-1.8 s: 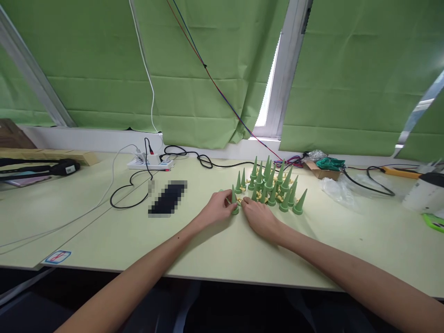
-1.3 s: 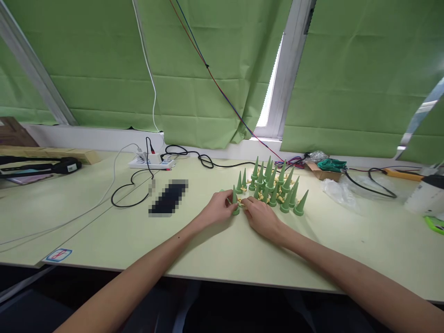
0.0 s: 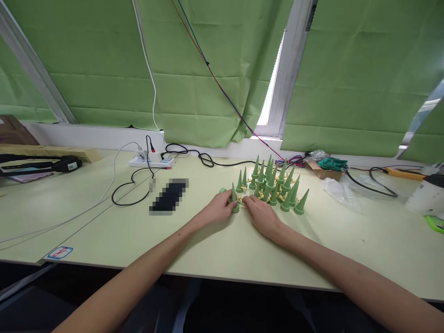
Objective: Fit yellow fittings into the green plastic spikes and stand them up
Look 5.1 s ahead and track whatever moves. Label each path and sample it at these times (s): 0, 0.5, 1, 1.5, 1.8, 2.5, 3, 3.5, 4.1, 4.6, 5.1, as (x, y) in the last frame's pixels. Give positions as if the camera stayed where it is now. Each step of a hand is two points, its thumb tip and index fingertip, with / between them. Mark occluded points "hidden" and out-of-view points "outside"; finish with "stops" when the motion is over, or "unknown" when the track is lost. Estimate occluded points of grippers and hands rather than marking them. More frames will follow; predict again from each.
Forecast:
green plastic spike: (234, 200) (236, 201) (243, 206) (243, 206) (243, 207) (244, 208) (241, 200) stops
yellow valve fitting: (241, 202) (243, 201) (250, 210) (251, 211) (251, 212) (252, 215) (247, 207) (248, 206) (248, 209) (248, 205) (247, 206)
left hand: (238, 202)/(237, 203) (240, 204)/(239, 206) (248, 206)/(243, 211) (249, 207)/(246, 211) (249, 208)/(247, 211) (253, 217)/(246, 215) (249, 208)/(246, 208) (248, 207)/(245, 206) (246, 209)/(246, 209) stops
right hand: (251, 206)/(244, 206) (253, 204)/(244, 203) (253, 204)/(247, 206) (254, 203)/(249, 206) (252, 203)/(249, 208) (251, 205)/(249, 210) (250, 203)/(247, 204) (249, 206)/(245, 207) (252, 205)/(252, 215) (252, 202)/(249, 209) (249, 207)/(248, 210)

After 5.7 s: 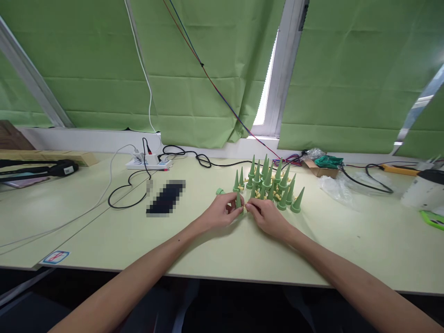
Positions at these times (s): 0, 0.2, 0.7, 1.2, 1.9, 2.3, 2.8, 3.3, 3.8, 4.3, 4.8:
green plastic spike: (239, 201) (239, 199) (242, 196) (245, 208) (246, 197) (243, 198) (244, 204) (245, 198) (244, 198) (246, 207) (245, 198)
left hand: (243, 209)/(244, 208) (242, 207)/(244, 205) (241, 193)/(239, 196) (247, 202)/(243, 202) (243, 194)/(239, 199) (240, 190)/(244, 218) (246, 202)/(242, 212) (246, 203)/(244, 200) (243, 192)/(243, 214) (248, 205)/(243, 210) (248, 204)/(241, 203)
right hand: (247, 204)/(254, 215) (247, 203)/(254, 214) (251, 197)/(255, 207) (251, 198)/(258, 211) (252, 194)/(254, 205) (250, 197)/(252, 206) (249, 199)/(258, 213) (252, 194)/(259, 209) (250, 197)/(254, 210) (251, 196)/(259, 212) (254, 193)/(258, 209)

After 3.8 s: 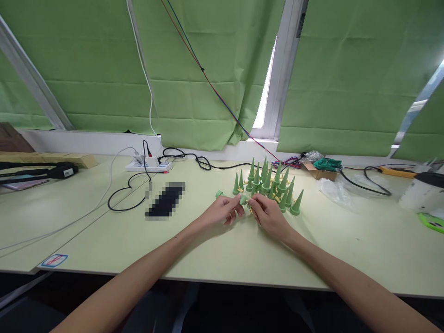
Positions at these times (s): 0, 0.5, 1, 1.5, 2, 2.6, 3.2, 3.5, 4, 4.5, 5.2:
green plastic spike: (243, 201) (245, 210) (245, 200) (242, 203) (244, 206) (246, 206) (245, 202) (246, 206) (247, 209) (245, 201) (243, 206)
left hand: (242, 195)/(243, 217) (247, 207)/(243, 213) (247, 207)/(241, 205) (241, 193)/(245, 216) (246, 205)/(240, 216) (249, 212)/(243, 216) (244, 196)/(243, 219) (244, 200)/(243, 217) (250, 212)/(244, 208) (248, 207)/(243, 202) (244, 196)/(242, 214)

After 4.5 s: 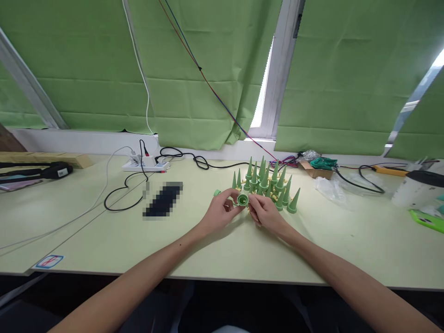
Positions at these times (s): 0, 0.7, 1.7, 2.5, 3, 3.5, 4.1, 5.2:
left hand: (246, 205)/(241, 201) (241, 195)/(240, 212) (244, 206)/(247, 203) (245, 203)/(239, 217) (247, 213)/(243, 210) (243, 210)/(241, 201) (244, 201)/(242, 211) (242, 197)/(244, 203)

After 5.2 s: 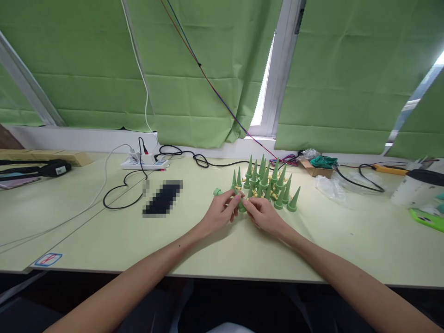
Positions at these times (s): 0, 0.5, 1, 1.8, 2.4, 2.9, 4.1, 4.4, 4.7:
yellow valve fitting: (243, 198) (244, 205) (245, 210) (244, 217) (243, 216) (241, 207) (245, 207) (248, 205) (243, 208)
left hand: (242, 196)/(244, 202) (240, 197)/(244, 205) (240, 199)/(245, 207) (243, 200)/(247, 209) (242, 199)/(246, 209) (238, 195)/(233, 206) (241, 200)/(235, 209) (245, 207)/(238, 217) (243, 202)/(238, 211)
right hand: (243, 200)/(254, 215) (242, 208)/(257, 217) (242, 213)/(254, 221) (241, 217)/(248, 226) (240, 217)/(249, 225) (249, 202)/(248, 207) (253, 209)/(250, 209) (252, 207)/(252, 208) (249, 198)/(249, 201)

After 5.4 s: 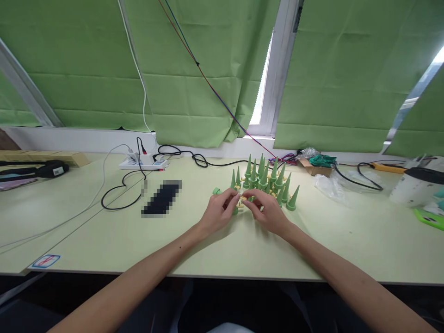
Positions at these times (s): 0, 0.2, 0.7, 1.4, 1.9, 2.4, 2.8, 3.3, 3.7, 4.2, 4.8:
green plastic spike: (234, 205) (234, 205) (233, 203) (235, 201) (231, 194) (230, 194) (230, 193) (233, 198) stops
left hand: (239, 197)/(239, 203) (238, 196)/(237, 203) (236, 192)/(231, 189) (242, 206)/(239, 209) (240, 194)/(236, 197) (239, 193)/(236, 196) (240, 193)/(236, 196) (242, 198)/(239, 201) stops
right hand: (245, 201)/(242, 199) (246, 199)/(243, 200) (248, 196)/(245, 197) (249, 196)/(246, 198) (249, 196)/(246, 198) (249, 196)/(246, 198) (249, 195)/(247, 198) (245, 199)/(243, 202) (245, 199)/(245, 207) stops

